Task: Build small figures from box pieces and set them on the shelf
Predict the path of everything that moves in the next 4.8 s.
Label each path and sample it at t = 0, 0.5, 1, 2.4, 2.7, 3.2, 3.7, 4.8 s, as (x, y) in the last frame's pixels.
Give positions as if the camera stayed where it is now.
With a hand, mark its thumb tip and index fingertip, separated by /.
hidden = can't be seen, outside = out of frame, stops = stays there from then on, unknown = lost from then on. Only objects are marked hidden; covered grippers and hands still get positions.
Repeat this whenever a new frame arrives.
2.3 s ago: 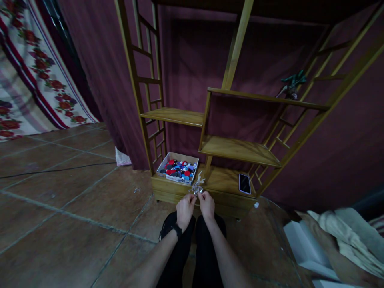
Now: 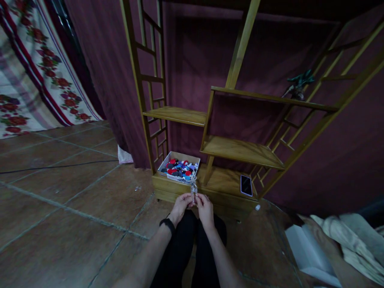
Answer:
right hand: (198, 198)/(194, 196) (205, 196)/(202, 191) (203, 196)/(202, 197) (200, 197)/(197, 197) (202, 196)/(199, 196) (204, 197)/(201, 197) (203, 198)/(201, 197) (202, 197)/(198, 195)

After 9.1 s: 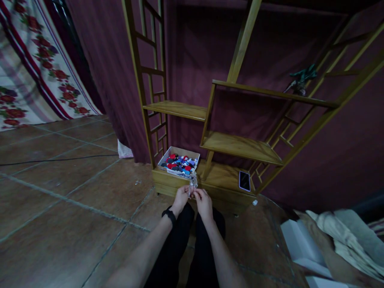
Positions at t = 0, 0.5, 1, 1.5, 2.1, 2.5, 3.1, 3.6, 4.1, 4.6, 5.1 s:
small silver deer figurine: (193, 182) (192, 183) (193, 180) (200, 182) (209, 187) (207, 182) (199, 181) (200, 181) (201, 182) (201, 184) (202, 186)
left hand: (196, 189)/(195, 191) (194, 190)/(193, 190) (193, 189)/(192, 189) (198, 194)/(200, 190) (200, 202)/(201, 204) (195, 193)/(196, 198) (196, 191)/(196, 188) (196, 188)/(195, 190) (196, 194)/(196, 192) stops
right hand: (196, 193)/(193, 192) (198, 192)/(194, 189) (200, 189)/(198, 186) (205, 190)/(202, 192) (205, 190)/(202, 190) (205, 189)/(201, 190) (202, 190)/(199, 192) (201, 189)/(199, 191) (204, 190)/(202, 188) stops

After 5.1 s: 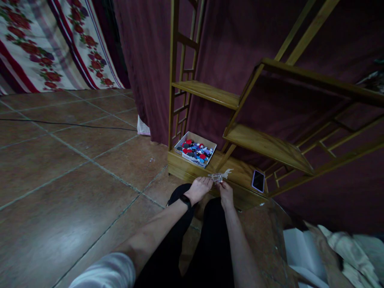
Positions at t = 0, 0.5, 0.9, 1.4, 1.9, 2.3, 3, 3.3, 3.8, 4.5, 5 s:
left hand: (210, 185)/(211, 183) (209, 179)/(208, 180) (207, 177)/(207, 178) (207, 178)/(208, 180) (208, 177)/(208, 178) (211, 181)/(209, 181) (214, 186)/(213, 184) stops
right hand: (217, 183)/(216, 180) (215, 183)/(213, 181) (214, 183)/(211, 180) (209, 184)/(207, 185) (217, 181)/(213, 181) (217, 181)/(213, 183) (218, 180)/(216, 181) (219, 181)/(218, 179) stops

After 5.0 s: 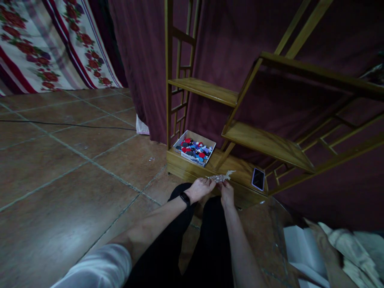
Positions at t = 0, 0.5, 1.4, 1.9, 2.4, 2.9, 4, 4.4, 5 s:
small silver deer figurine: (220, 178) (220, 179) (215, 172) (213, 173) (213, 174) (214, 173) (221, 175) (219, 177) (216, 171)
left hand: (210, 185)/(215, 183) (209, 185)/(213, 183) (209, 180)/(208, 181) (211, 178)/(207, 179) (210, 178)/(207, 179) (211, 180)/(208, 181) (212, 180)/(210, 180) (216, 180)/(215, 185) (208, 173)/(209, 177)
right hand: (218, 182)/(218, 179) (218, 183)/(217, 180) (217, 184)/(215, 182) (215, 185)/(212, 185) (214, 186)/(211, 186) (217, 183)/(213, 183) (219, 179)/(215, 180) stops

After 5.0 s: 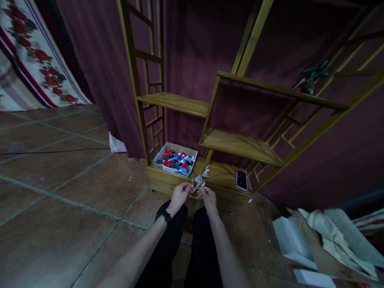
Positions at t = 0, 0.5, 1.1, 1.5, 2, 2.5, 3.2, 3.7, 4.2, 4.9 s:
small silver deer figurine: (199, 182) (197, 181) (198, 182) (201, 181) (201, 182) (201, 187) (200, 191) (200, 189) (200, 189) (198, 186)
left hand: (191, 185)/(193, 189) (192, 190)/(193, 188) (194, 191)/(193, 192) (193, 192)/(194, 191) (191, 192)/(195, 187) stops
right hand: (201, 188)/(198, 190) (200, 190)/(197, 191) (202, 191)/(198, 190) (203, 191)/(201, 188) (201, 193)/(200, 190) (201, 196)/(199, 193) stops

